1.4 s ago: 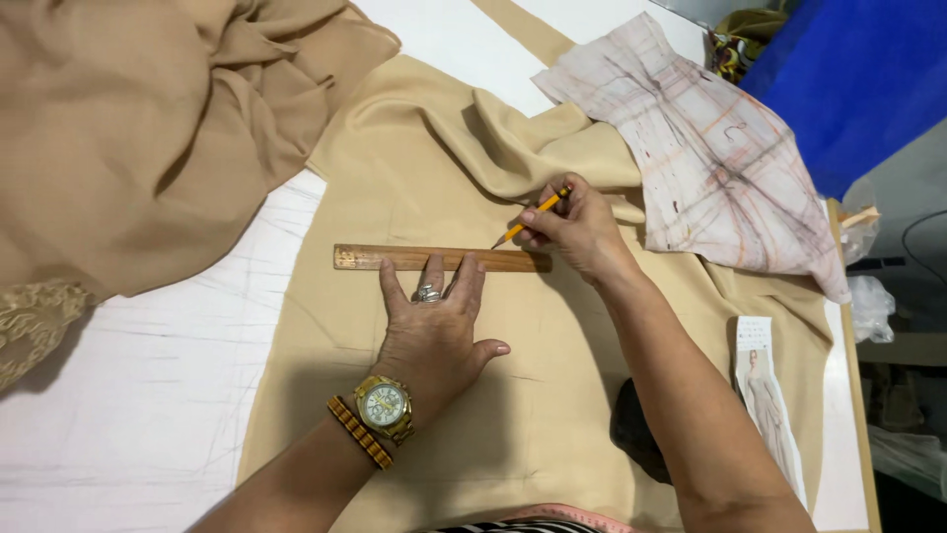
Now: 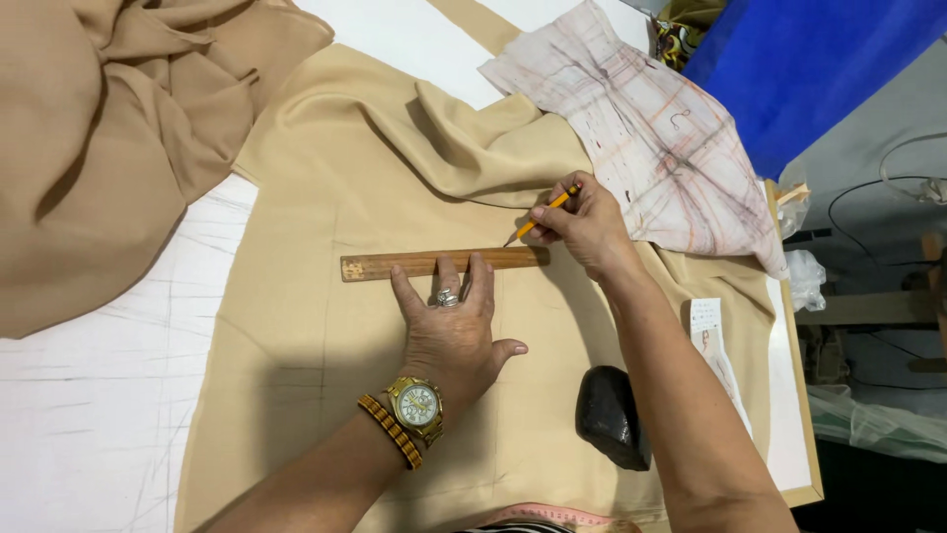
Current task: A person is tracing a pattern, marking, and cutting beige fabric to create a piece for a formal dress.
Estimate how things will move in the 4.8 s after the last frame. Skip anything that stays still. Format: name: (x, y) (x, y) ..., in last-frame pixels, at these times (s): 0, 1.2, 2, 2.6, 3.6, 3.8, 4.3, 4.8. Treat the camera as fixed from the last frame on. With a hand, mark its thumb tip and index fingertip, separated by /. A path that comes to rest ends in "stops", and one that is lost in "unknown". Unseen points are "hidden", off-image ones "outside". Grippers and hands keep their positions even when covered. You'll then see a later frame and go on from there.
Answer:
wooden ruler: (445, 261) (371, 250) (345, 247) (350, 241) (341, 246) (334, 248) stops
yellow pencil: (542, 215) (444, 209) (360, 202) (437, 202) (605, 523) hidden hidden hidden
pink measuring tape: (555, 512) (555, 512) (555, 512) (555, 512) outside outside outside (531, 476)
left hand: (526, 346)/(483, 273) (439, 356)/(407, 268) (416, 362)/(385, 271) (418, 352)/(396, 262) (417, 358)/(394, 273) (500, 498)/(494, 418) (445, 462)/(434, 476) (497, 280)/(500, 292)
right hand: (527, 208)/(546, 196) (428, 206)/(450, 193) (350, 197)/(375, 184) (414, 216)/(430, 198) outside outside outside outside

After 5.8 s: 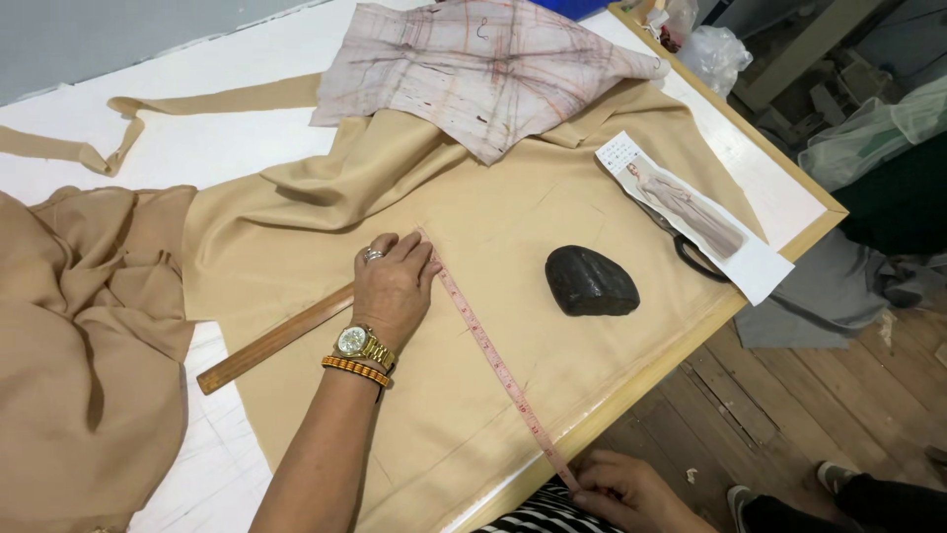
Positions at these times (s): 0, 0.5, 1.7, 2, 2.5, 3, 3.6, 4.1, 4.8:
left hand: (435, 263)/(429, 250) (439, 266)/(427, 248) (454, 275)/(427, 255) stops

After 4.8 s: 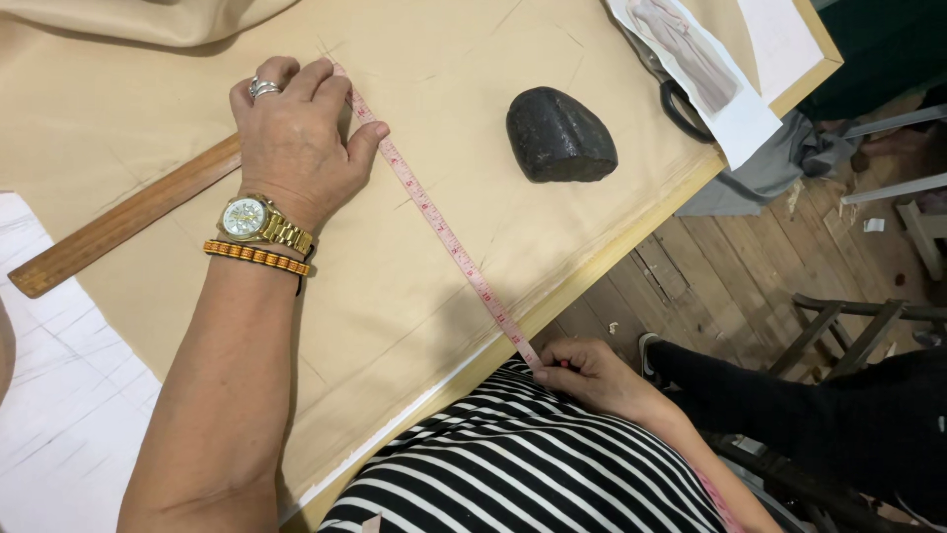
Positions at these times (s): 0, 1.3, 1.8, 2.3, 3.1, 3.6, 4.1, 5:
yellow pencil: hidden hidden (562, 353) hidden hidden (604, 238) (385, 33) (349, 33)
left hand: (381, 131)/(345, 101) (376, 133)/(338, 96) (379, 136)/(337, 89) (380, 135)/(337, 86) stops
right hand: (536, 373)/(537, 386) (530, 372)/(534, 382) (539, 373)/(529, 368) (534, 372)/(524, 369) (531, 368)/(524, 369) (621, 179)/(565, 203) (380, 17)/(381, 25) (331, 35)/(335, 35)

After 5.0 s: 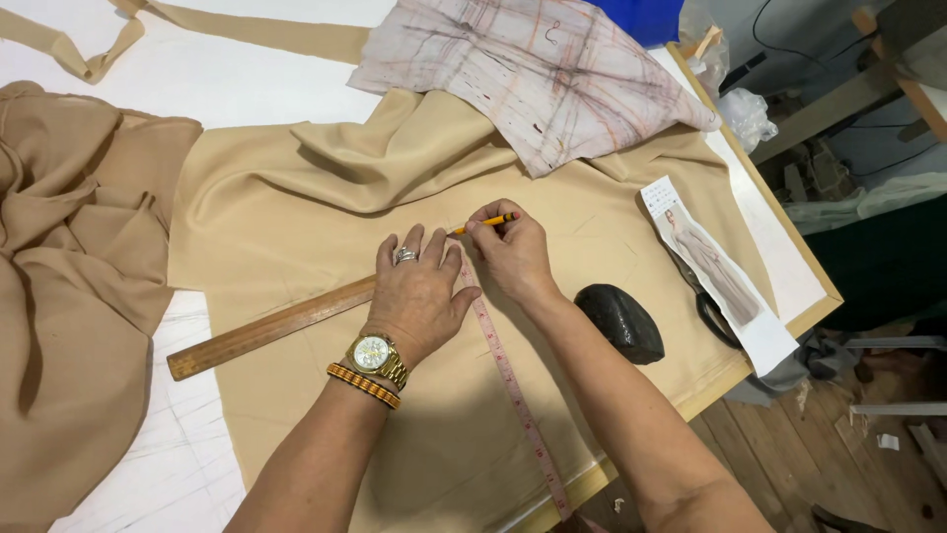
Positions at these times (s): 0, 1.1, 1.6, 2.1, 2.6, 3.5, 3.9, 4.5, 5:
wooden ruler: (278, 323) hidden hidden (383, 280) (420, 283) (399, 287) (406, 279) (406, 279) (373, 295)
yellow pencil: (481, 225) (525, 385) (537, 332) (549, 280) (561, 229) (476, 200) (473, 197) (444, 208) (422, 220)
pink measuring tape: (506, 373) (406, 296) (469, 493) stops
left hand: (480, 289)/(456, 250) (494, 278)/(483, 253) unknown
right hand: (468, 224)/(470, 224) (538, 423)/(529, 415) unknown

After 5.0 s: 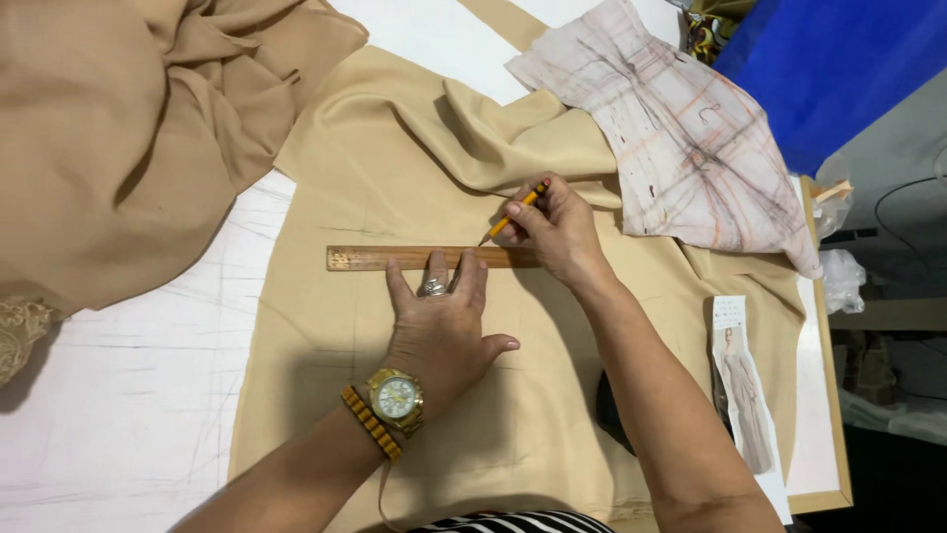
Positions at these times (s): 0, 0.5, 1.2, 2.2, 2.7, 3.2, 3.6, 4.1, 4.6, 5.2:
wooden ruler: (435, 258) (417, 255) (397, 247) (385, 249) (438, 255) (461, 256) (455, 254) (447, 237) (280, 231) (302, 233)
yellow pencil: (513, 215) (472, 212) (448, 213) (486, 214) (535, 221) (568, 219) (574, 221) (649, 255) hidden hidden
pink measuring tape: (385, 486) (385, 486) (385, 486) (385, 486) (385, 486) (385, 486) (385, 486) (385, 486) (385, 486) (370, 465)
black stone weight: (611, 412) (611, 412) (611, 412) (611, 412) (611, 412) (611, 412) (611, 412) (611, 412) (631, 392) (596, 394)
left hand: (520, 345)/(478, 268) (491, 350)/(454, 267) (448, 353)/(423, 266) (451, 353)/(425, 267) (529, 350)/(488, 268) (550, 340)/(513, 265) (547, 339)/(515, 265) (548, 344)/(522, 263) (434, 407)/(388, 316) (364, 525)/(396, 482)
right hand: (510, 203)/(517, 198) (466, 200)/(472, 196) (448, 200)/(457, 195) (482, 210)/(486, 200) (533, 214)/(538, 206) (559, 211)/(565, 202) (568, 214)/(573, 206) (646, 237)/(654, 238) (633, 460)/(674, 396) (580, 469)/(631, 392)

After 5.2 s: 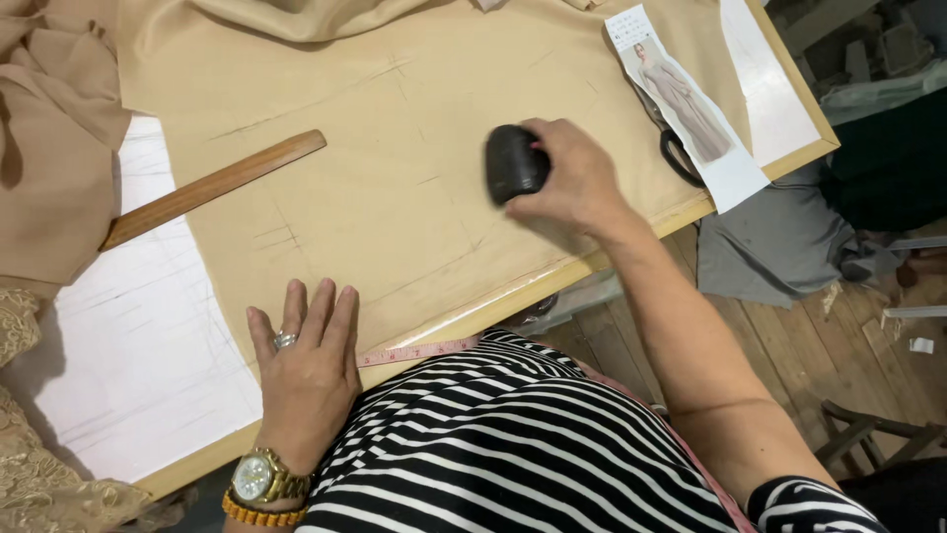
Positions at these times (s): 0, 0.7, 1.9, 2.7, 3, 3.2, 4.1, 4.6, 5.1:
yellow pencil: hidden (288, 279) (611, 247) (733, 69) (758, 55) (776, 60) hidden hidden hidden
pink measuring tape: (414, 352) hidden hidden (746, 370) stops
black stone weight: (518, 166) (176, 347) (237, 319) stops
paper with dress picture: (684, 107) (684, 107) (684, 107) (684, 107) (684, 107) (664, 97) (765, 66) (770, 79) (770, 79)
left hand: (348, 335)/(351, 292) (273, 420)/(296, 399) (220, 229)/(208, 203) (364, 250)/(328, 219) (418, 232)/(360, 189) (445, 218)/(385, 175) (438, 228)/(389, 170) (444, 224)/(390, 169) (423, 303)/(391, 219)
right hand: (503, 214)/(515, 128) (213, 371)/(160, 309) (596, 250)/(594, 230) (738, 80)/(730, 65) (750, 64)/(754, 41) (690, 98)/(705, 66) (783, 59)/(792, 29) (707, 139)/(705, 112) (680, 149)/(699, 136)

